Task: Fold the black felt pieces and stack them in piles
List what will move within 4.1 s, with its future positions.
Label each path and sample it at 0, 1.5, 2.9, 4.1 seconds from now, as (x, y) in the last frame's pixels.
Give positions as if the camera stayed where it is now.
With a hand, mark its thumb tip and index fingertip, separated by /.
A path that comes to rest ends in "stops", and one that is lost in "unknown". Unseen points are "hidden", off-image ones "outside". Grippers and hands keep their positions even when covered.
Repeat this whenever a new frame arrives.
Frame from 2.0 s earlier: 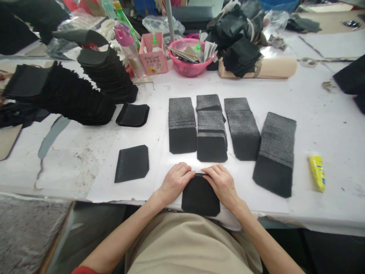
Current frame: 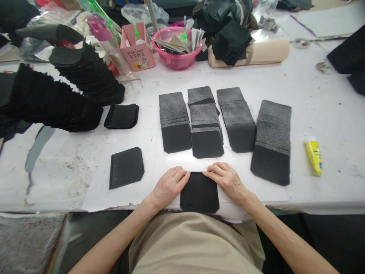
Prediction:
black felt piece: (200, 192) (201, 192) (196, 195) (125, 170)
black felt piece: (207, 143) (207, 143) (207, 143) (197, 187)
left hand: (185, 178)/(191, 174) (189, 180)/(203, 172) (196, 177)/(195, 177) (186, 180)/(188, 178)
right hand: (210, 177)/(203, 174) (220, 179)/(211, 173) (210, 172)/(210, 169) (201, 198)/(201, 201)

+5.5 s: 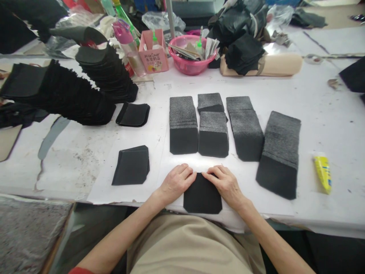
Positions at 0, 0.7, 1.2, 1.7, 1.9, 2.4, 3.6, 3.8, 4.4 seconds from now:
black felt piece: (202, 193) (202, 193) (203, 193) (203, 193) (203, 193) (204, 194) (202, 193) (200, 191) (159, 171)
left hand: (192, 178)/(196, 175) (194, 179)/(198, 175) (189, 178)/(194, 175) (185, 181)/(191, 176) (186, 180)/(192, 176) (192, 179)/(206, 173) (180, 182)/(185, 179) (189, 178)/(195, 173) (146, 163)/(147, 159)
right hand: (209, 178)/(202, 175) (208, 178)/(202, 174) (211, 177)/(206, 175) (216, 177)/(210, 175) (217, 176)/(211, 175) (220, 178)/(211, 174) (214, 177)/(212, 175) (212, 175)/(213, 177) (213, 162)/(211, 158)

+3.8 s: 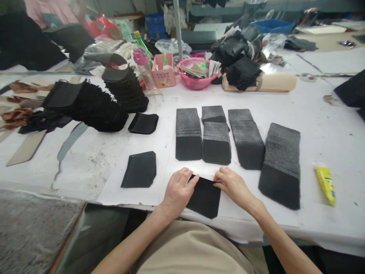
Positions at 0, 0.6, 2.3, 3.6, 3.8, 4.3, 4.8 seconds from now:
black felt piece: (204, 196) (164, 175) (138, 169) (140, 169) (140, 169) (138, 170) (137, 170)
left hand: (193, 182)/(199, 178) (154, 166)/(155, 163) (128, 166)/(127, 167) (128, 167)/(129, 164) (128, 168)/(129, 166) (129, 168)/(129, 166) (132, 168)/(130, 165)
right hand: (215, 181)/(216, 183) (215, 168)/(214, 164) (219, 172)/(218, 165) (184, 173)/(181, 172) (175, 170)/(172, 169) (150, 159)/(150, 154) (146, 156)/(146, 155)

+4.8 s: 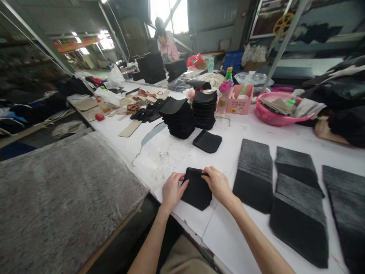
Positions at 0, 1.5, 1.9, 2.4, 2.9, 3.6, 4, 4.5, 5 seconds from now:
black felt piece: (197, 189) (180, 203) (198, 188) (198, 188) (200, 193) stops
black felt piece: (298, 231) (298, 231) (298, 231) (298, 231) (298, 231) (304, 233) (343, 247) (300, 261) outside
left hand: (186, 180)/(185, 176) (177, 184)/(176, 184) (187, 178)/(186, 172) (188, 181)/(188, 172) (189, 184)/(189, 173) (234, 213)/(240, 207) (281, 247)/(287, 233) (279, 244)/(288, 234) (290, 247)/(298, 232)
right hand: (204, 176)/(203, 175) (207, 172)/(202, 176) (207, 174)/(206, 175) (206, 177)/(205, 170) (209, 190)/(210, 181) (303, 250)/(294, 244) outside outside outside

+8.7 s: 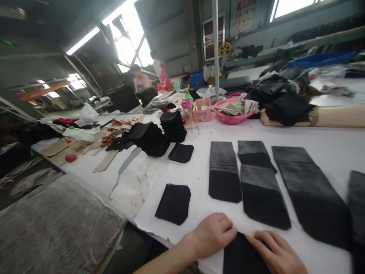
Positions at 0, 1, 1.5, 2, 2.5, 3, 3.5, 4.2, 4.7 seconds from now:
black felt piece: (244, 257) (250, 272) (251, 273) outside (252, 273) outside outside outside (249, 273)
left hand: (232, 232)/(231, 232) (228, 239)/(238, 233) (230, 240)/(239, 234) (233, 243)/(249, 237) (234, 244)/(254, 239) (236, 244)/(256, 240) (243, 246)/(257, 240) (252, 253)/(263, 245) (231, 247)/(239, 236)

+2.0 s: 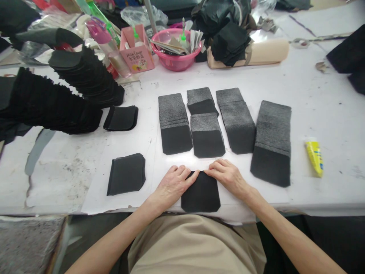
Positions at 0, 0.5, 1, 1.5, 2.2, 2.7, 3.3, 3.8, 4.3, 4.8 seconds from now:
black felt piece: (201, 192) (201, 191) (202, 191) (202, 191) (203, 193) (199, 192) (199, 191) (199, 185) (157, 180) (130, 172)
left hand: (188, 180)/(199, 171) (189, 180)/(202, 171) (190, 179)/(204, 170) (195, 178)/(204, 170) (201, 180)/(208, 171) (186, 184)/(192, 174) (177, 183)/(183, 176) (195, 175)/(191, 177) (138, 175)/(142, 176) (106, 174)/(109, 172)
right hand: (210, 174)/(205, 173) (216, 174)/(209, 172) (217, 173)/(211, 172) (220, 176)/(211, 172) (224, 173)/(212, 170) (220, 175)/(209, 170) (208, 173)/(207, 172) (200, 176)/(202, 177) (205, 169)/(206, 166) (202, 169)/(203, 166)

